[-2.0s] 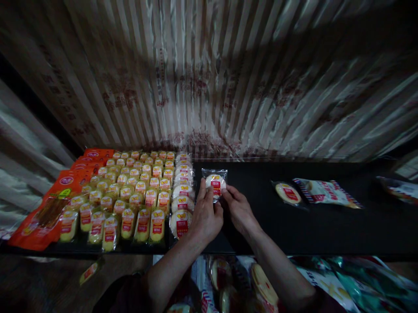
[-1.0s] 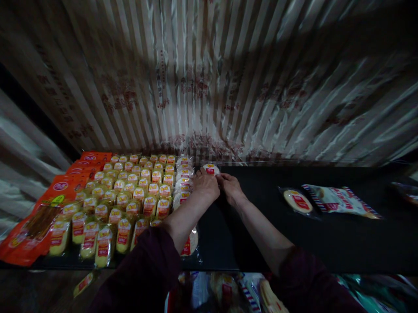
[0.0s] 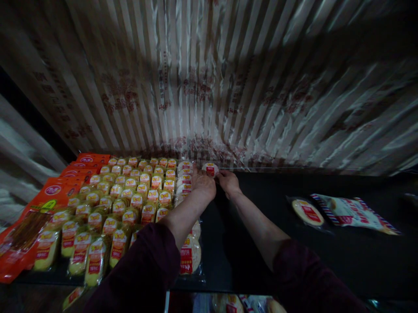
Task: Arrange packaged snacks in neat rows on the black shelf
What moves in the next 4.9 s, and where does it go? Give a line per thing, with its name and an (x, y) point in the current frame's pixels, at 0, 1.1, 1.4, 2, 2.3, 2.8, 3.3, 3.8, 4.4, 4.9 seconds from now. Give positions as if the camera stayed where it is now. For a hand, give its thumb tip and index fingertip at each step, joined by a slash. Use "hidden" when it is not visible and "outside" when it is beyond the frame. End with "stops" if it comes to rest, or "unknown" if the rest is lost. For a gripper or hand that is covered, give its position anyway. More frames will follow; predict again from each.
round rice cracker pack with red label: hidden hidden hidden outside outside outside outside (223, 307) outside outside
left hand: (210, 184)/(209, 177) (209, 184)/(209, 180) (216, 188)/(214, 181) (226, 267)/(227, 247) outside outside outside/(229, 304) outside/(222, 296) outside outside
right hand: (216, 174)/(214, 172) (212, 173)/(215, 172) (218, 180)/(215, 177) (229, 246)/(219, 234) outside/(241, 312) outside/(225, 309) outside/(226, 307) outside/(230, 295) outside/(246, 299) outside

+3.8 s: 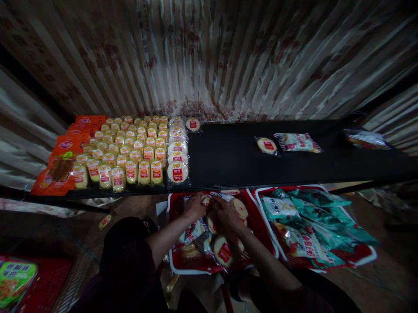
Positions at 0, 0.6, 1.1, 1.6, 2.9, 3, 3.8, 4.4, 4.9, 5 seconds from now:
round rice cracker pack with red label: (206, 201) (211, 202) (218, 203) (222, 190) (226, 170) (226, 170) (215, 167) (213, 166) (222, 167) (224, 170)
left hand: (202, 205)/(206, 197) (206, 207)/(213, 201) (209, 203)/(216, 198) (211, 185)/(213, 180) (219, 179)/(221, 169) (220, 179)/(221, 169) (211, 171)/(216, 166) (206, 166)/(217, 165) (218, 176)/(219, 164) (222, 180)/(222, 166)
right hand: (217, 204)/(211, 197) (223, 202)/(220, 196) (225, 206)/(218, 200) (229, 192)/(222, 186) (234, 177)/(235, 170) (231, 178)/(233, 170) (216, 188)/(218, 169) (223, 184)/(221, 171) (219, 185)/(223, 167) (221, 182)/(223, 168)

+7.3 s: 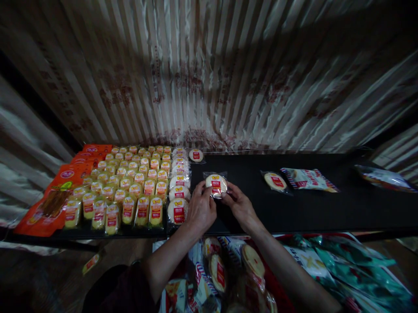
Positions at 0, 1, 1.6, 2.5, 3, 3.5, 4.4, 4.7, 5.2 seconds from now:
round rice cracker pack with red label: (216, 186) (207, 165) (201, 161) (198, 161) stops
left hand: (209, 199)/(214, 188) (211, 180)/(209, 169) (208, 177)/(208, 167) (208, 176)/(208, 169) (210, 176)/(210, 170) (215, 209)/(221, 196) (211, 271)/(213, 256) (210, 270)/(217, 256) (217, 271)/(227, 257)
right hand: (221, 193)/(222, 183) (211, 170)/(213, 165) (207, 167)/(208, 162) (205, 167)/(205, 160) (210, 168)/(209, 162) (219, 191)/(209, 186) (222, 264)/(215, 262) (222, 264)/(215, 255) (230, 268)/(223, 259)

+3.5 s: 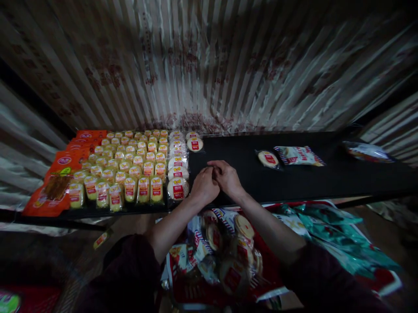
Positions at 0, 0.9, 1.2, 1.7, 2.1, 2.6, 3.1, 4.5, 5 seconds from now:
round rice cracker pack with red label: (214, 237) (212, 232) (212, 234) (219, 233) (223, 210) (223, 194) (221, 185) (215, 180) (217, 180)
left hand: (212, 184)/(218, 172) (209, 236)/(210, 225) (208, 234)/(214, 224) (214, 235)/(223, 223) (213, 208)/(214, 196) (215, 198)/(213, 192) (210, 188)/(205, 179) (212, 186)/(215, 180) (210, 184)/(216, 176)
right hand: (216, 168)/(207, 165) (219, 230)/(213, 229) (219, 230)/(213, 224) (225, 231)/(220, 226) (238, 213)/(229, 207) (232, 197)/(225, 186) (225, 195)/(223, 178) (218, 202)/(219, 182) (225, 197)/(223, 180)

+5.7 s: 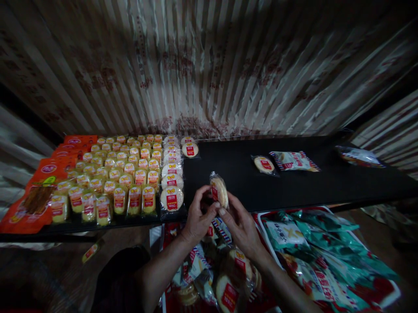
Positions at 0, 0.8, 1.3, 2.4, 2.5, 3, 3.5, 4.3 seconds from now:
round rice cracker pack with red label: (219, 191) (219, 188) (215, 189) (203, 170) (201, 167) (196, 156) (193, 155) (191, 156)
left hand: (217, 202)/(212, 188) (205, 200)/(208, 189) (201, 198)/(207, 191) (202, 192)/(201, 176) (202, 189)/(199, 173) (203, 178)/(198, 163) (202, 175)/(198, 160) (205, 175)/(198, 160)
right hand: (220, 209)/(219, 190) (226, 196)/(224, 186) (223, 196)/(225, 184) (208, 177)/(211, 166) (207, 174)/(209, 164) (202, 163)/(203, 153) (200, 161)/(199, 153) (199, 159)/(202, 150)

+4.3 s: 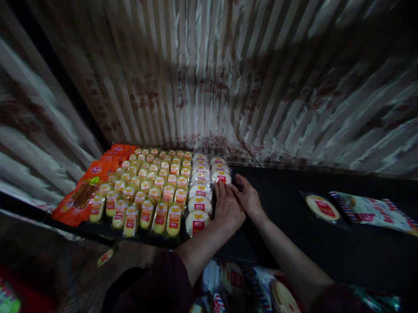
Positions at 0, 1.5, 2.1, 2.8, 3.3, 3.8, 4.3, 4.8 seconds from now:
left hand: (239, 206)/(229, 186) outside/(253, 300) outside/(282, 301) outside (189, 297)/(199, 255) (113, 197)/(122, 183) (124, 199)/(127, 181) (127, 209)/(126, 188)
right hand: (230, 185)/(234, 175) (262, 308)/(250, 281) (282, 306)/(266, 272) outside/(270, 302) (195, 258)/(189, 242) (129, 208)/(128, 190) (140, 206)/(143, 188) (145, 209)/(151, 191)

